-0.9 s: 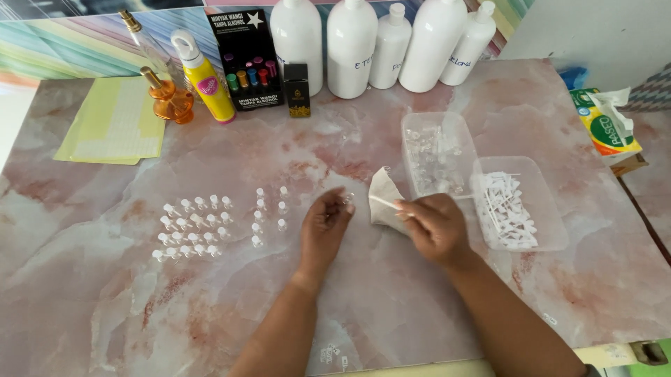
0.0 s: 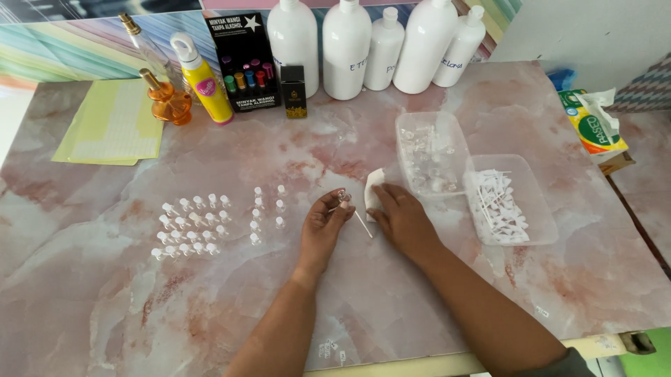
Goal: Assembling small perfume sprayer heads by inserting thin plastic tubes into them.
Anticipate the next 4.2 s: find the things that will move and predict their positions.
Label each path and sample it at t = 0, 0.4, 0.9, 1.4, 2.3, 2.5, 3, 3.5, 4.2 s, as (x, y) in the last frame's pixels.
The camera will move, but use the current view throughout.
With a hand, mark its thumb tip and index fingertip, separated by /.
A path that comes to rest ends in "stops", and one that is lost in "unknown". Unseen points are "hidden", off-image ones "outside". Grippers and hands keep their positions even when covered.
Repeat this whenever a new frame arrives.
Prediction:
small clear glass vial: (343, 197) (344, 196) hidden hidden (362, 206) stops
white tissue: (373, 191) (381, 187) (365, 222) (366, 216) (379, 214) (387, 208) (367, 226) (377, 229) (383, 214)
thin white plastic tube: (363, 223) (363, 223) hidden hidden hidden (376, 191) (391, 190) (392, 187) (388, 183)
left hand: (345, 204)/(342, 191) (351, 209)/(343, 192) (372, 221)/(369, 201) (373, 223)/(368, 205) (369, 221)/(367, 200) (363, 219)/(359, 193) (368, 220)/(361, 200) (371, 219)/(364, 204) (366, 218)/(359, 194)
right hand: (371, 208)/(374, 186) (391, 206)/(373, 198) (364, 229)/(363, 210) (376, 218)/(369, 208) (390, 207)/(378, 200) (399, 210)/(390, 200) (372, 216)/(370, 204) (379, 212)/(379, 207) (395, 207)/(395, 202)

